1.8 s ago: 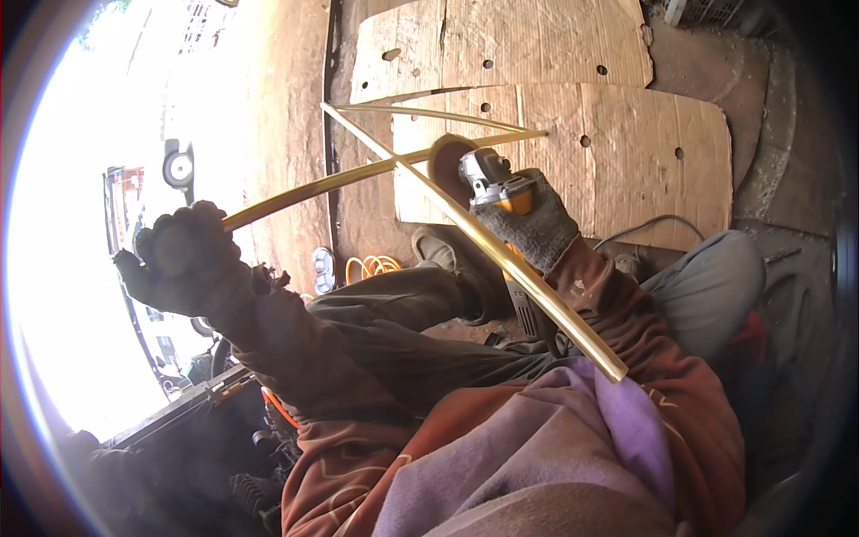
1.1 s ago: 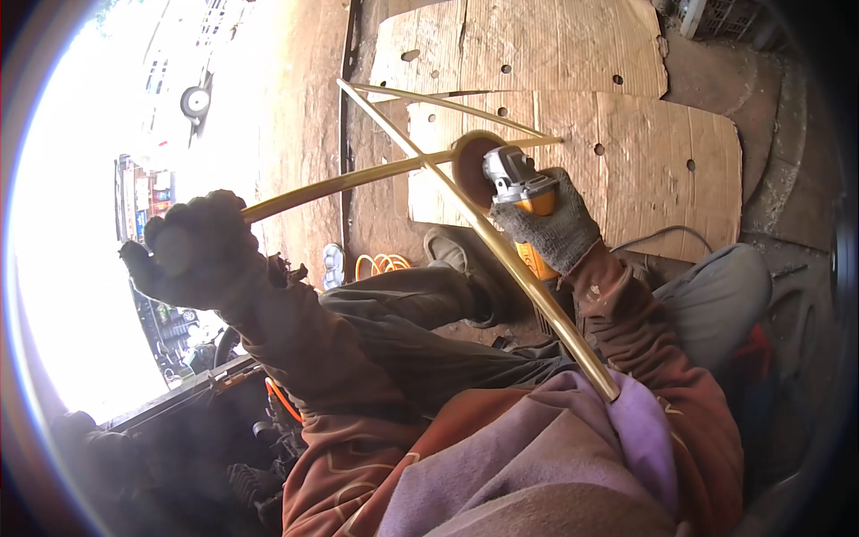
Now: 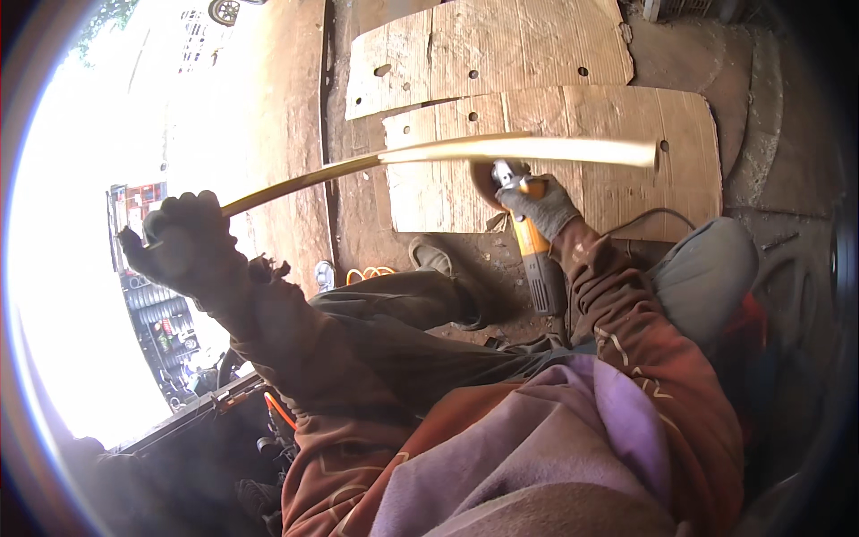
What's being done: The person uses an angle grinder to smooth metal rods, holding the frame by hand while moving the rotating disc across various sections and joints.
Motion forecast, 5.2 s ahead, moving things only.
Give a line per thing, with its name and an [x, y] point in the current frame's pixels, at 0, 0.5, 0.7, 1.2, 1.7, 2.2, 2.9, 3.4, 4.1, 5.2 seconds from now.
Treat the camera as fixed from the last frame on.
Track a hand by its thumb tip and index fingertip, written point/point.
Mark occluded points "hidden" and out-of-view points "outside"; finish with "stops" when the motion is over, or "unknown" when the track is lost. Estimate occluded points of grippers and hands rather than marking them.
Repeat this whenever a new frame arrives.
gold metal rod frame: [384, 157] [394, 154] [392, 153] [381, 159] [374, 165] [368, 173] [356, 174] [361, 169] [364, 167] [333, 170]
orange and grey angle grinder: [529, 228] [491, 232] [508, 230] [493, 235] [457, 242] [468, 242] [501, 229] [478, 231] [514, 214] [508, 208]
left hand: [125, 236]/[165, 248] [112, 248]/[164, 247] [110, 249]/[163, 248] [126, 249]/[142, 230] [125, 249]/[176, 245] [134, 247]/[174, 241] [127, 243]/[162, 236] [122, 231]/[159, 237] [139, 224]/[167, 233] [128, 206]/[159, 205]
right hand: [508, 191]/[516, 178] [459, 215]/[483, 186] [473, 209]/[498, 185] [470, 208]/[485, 189] [437, 212]/[446, 202] [451, 208]/[458, 200] [485, 194]/[481, 195] [459, 205]/[466, 193] [502, 173]/[499, 174] [503, 173]/[500, 180]

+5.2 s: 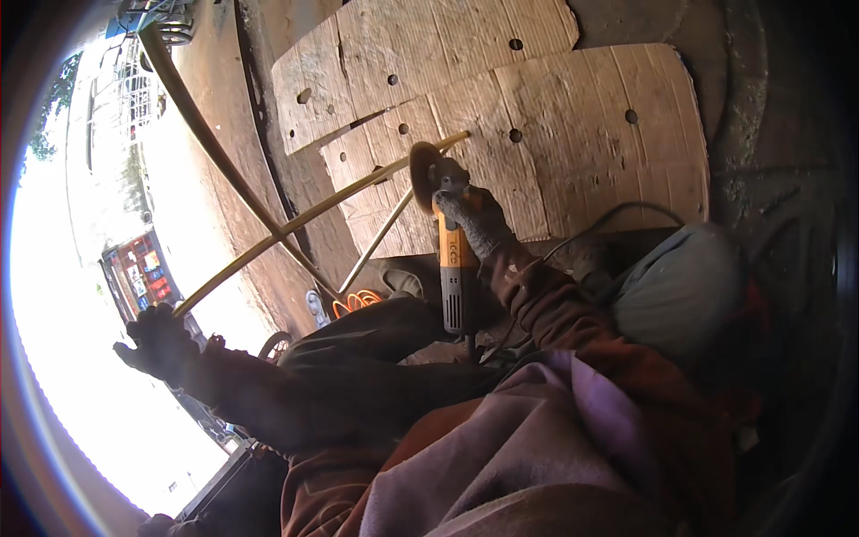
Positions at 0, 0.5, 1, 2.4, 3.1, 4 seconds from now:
gold metal rod frame: [279, 234] [274, 241] [270, 242] [261, 233] stops
orange and grey angle grinder: [452, 235] [455, 231] [464, 222] [452, 234] [466, 217] [471, 220]
left hand: [121, 341]/[144, 331] [139, 329]/[157, 332] [125, 331]/[139, 324] [123, 310]/[137, 318] [123, 300]/[141, 312] [157, 280]/[160, 287]
right hand: [437, 201]/[438, 204] [447, 187]/[441, 189] [459, 181]/[457, 179] [442, 200]/[436, 201] [456, 175]/[453, 182] [464, 180]/[458, 183]

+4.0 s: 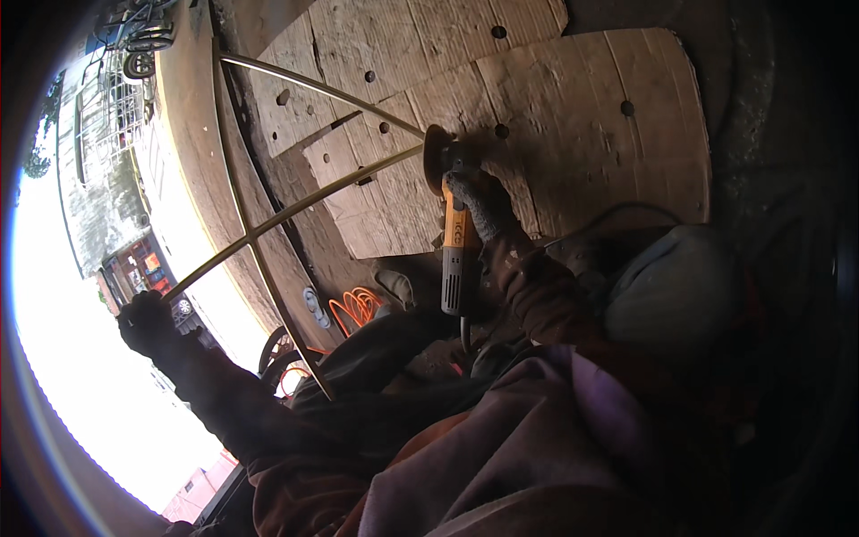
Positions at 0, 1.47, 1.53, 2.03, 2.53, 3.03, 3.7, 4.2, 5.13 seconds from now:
gold metal rod frame: [251, 236] [278, 241] [276, 247] [268, 236] [278, 223] [267, 235] [266, 220] [277, 223] [264, 216]
orange and grey angle grinder: [459, 222] [437, 259] [439, 257] [467, 261] [444, 235] [466, 215] [487, 213] [504, 219] [485, 239]
left hand: [150, 296]/[153, 303] [119, 382]/[142, 379] [119, 385]/[143, 381] [123, 363]/[144, 363] [165, 319]/[166, 331] [146, 312]/[169, 318] [132, 314]/[143, 310] [167, 290]/[169, 302] [147, 277]/[152, 279]
right hand: [451, 179]/[445, 182] [406, 228]/[406, 227] [414, 221]/[415, 221] [437, 225]/[439, 214] [421, 204]/[424, 196] [461, 169]/[459, 162] [477, 173]/[474, 167] [485, 177]/[482, 171] [466, 200]/[467, 195]

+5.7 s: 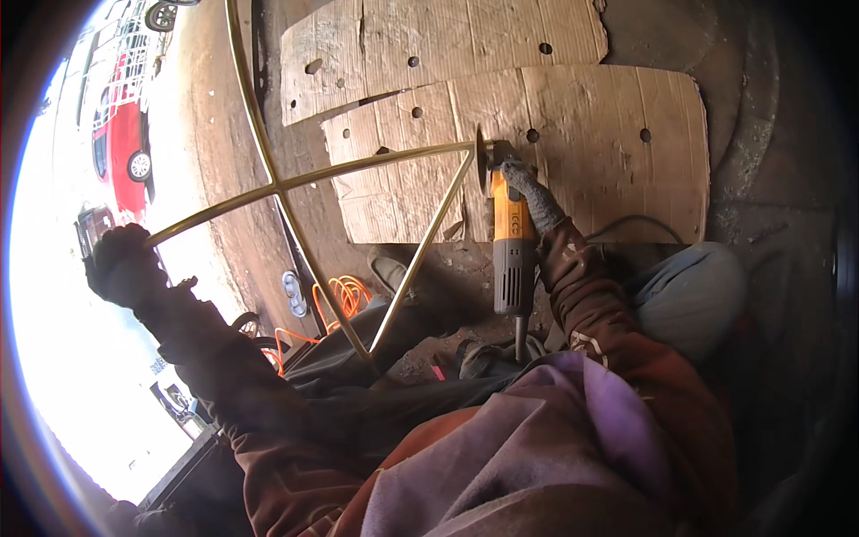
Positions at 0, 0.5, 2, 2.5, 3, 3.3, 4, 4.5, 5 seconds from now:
gold metal rod frame: [278, 187] [283, 192] [300, 188] [308, 192] [287, 196] [199, 193] [311, 451] [277, 347] [293, 271]
orange and grey angle grinder: [511, 217] [469, 239] [468, 243] [474, 253] [612, 262] [618, 294] [613, 364] [588, 396] [465, 355]
left hand: [119, 242]/[124, 251] [81, 278]/[94, 286] [53, 325]/[79, 318] [45, 294]/[86, 299] [354, 266]/[369, 286] [270, 294]/[311, 244] [123, 422]/[197, 456] [119, 349]/[78, 299] [124, 281]/[139, 266]
right hand: [503, 172]/[496, 167] [464, 195]/[455, 193] [494, 182]/[456, 202] [489, 197]/[457, 211] [684, 218]/[615, 203] [692, 259]/[632, 227] [696, 356]/[634, 296] [563, 397]/[586, 324] [447, 378]/[452, 312]

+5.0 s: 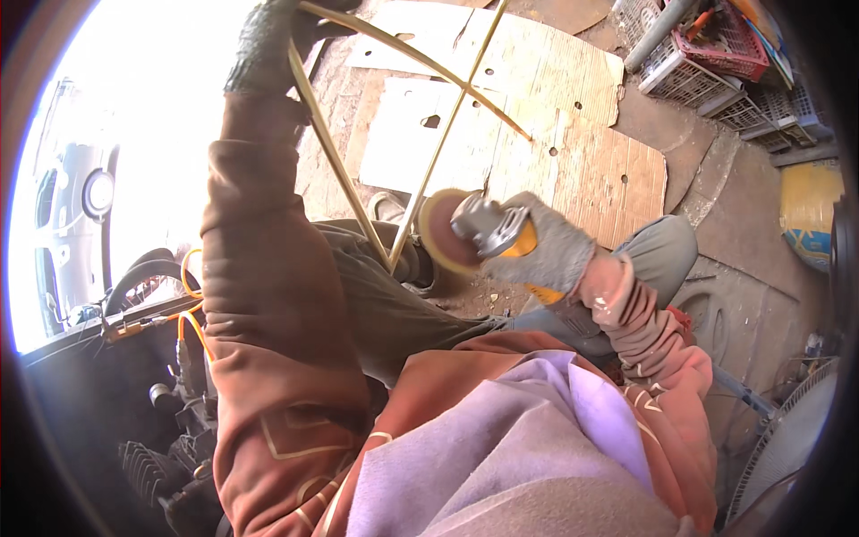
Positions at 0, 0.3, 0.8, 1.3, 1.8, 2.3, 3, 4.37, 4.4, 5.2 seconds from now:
gold metal rod frame: [466, 87] [455, 81] [451, 79] [452, 76] [479, 61] [488, 79] [454, 156] [508, 111] [521, 114] [592, 143]
orange and grey angle grinder: [513, 248] [482, 244] [493, 189] [497, 181] [533, 171] [582, 171] [555, 202] [720, 210] [740, 222] [645, 239]
left hand: outside outside outside/[294, 3] outside outside outside outside outside outside unknown
right hand: [494, 267]/[507, 212] [465, 271]/[471, 217] [462, 198]/[470, 164] [470, 181]/[482, 156] [508, 184]/[517, 151] [544, 188]/[559, 146] [524, 223]/[533, 167] [702, 186]/[718, 144] [723, 204]/[740, 159] [621, 264]/[657, 213]

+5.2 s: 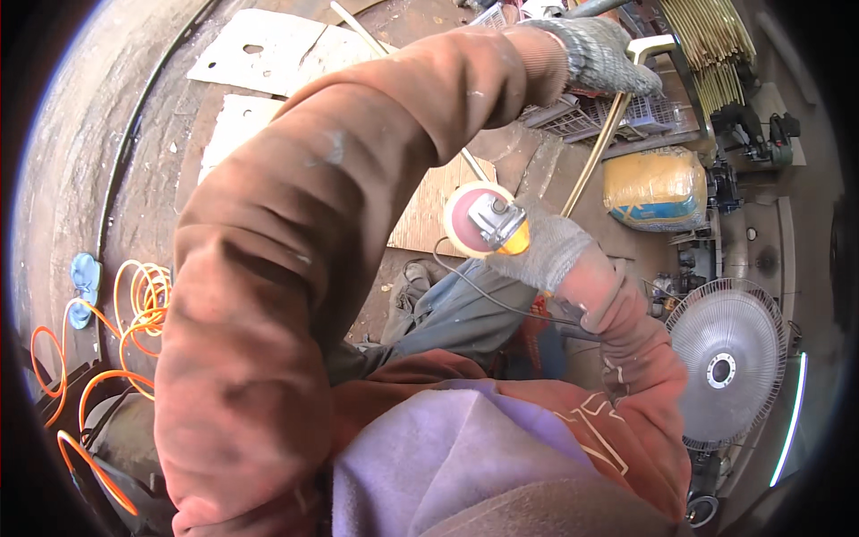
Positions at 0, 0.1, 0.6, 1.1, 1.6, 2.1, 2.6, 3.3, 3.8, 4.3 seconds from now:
gold metal rod frame: [470, 158] [471, 161] [608, 135] stops
orange and grey angle grinder: [513, 236] [514, 228] [493, 164] [519, 193] [523, 202] [489, 192] [485, 168] [473, 166] [473, 166] [495, 178]
left hand: [658, 87]/[635, 84] [654, 83]/[632, 78] [650, 90]/[625, 80] [653, 87]/[632, 91] [655, 88]/[630, 89] [654, 91]/[632, 94] [649, 90]/[630, 91] [650, 96]/[631, 102] [656, 92]/[654, 102] [645, 97]/[639, 104]
right hand: [496, 261]/[519, 213] [501, 251]/[524, 205] [478, 191]/[501, 151] [479, 182]/[506, 148] [482, 154]/[493, 168] [475, 212]/[502, 169] [473, 195]/[497, 143] [463, 195]/[488, 149] [462, 191]/[490, 145] [467, 179]/[482, 160]

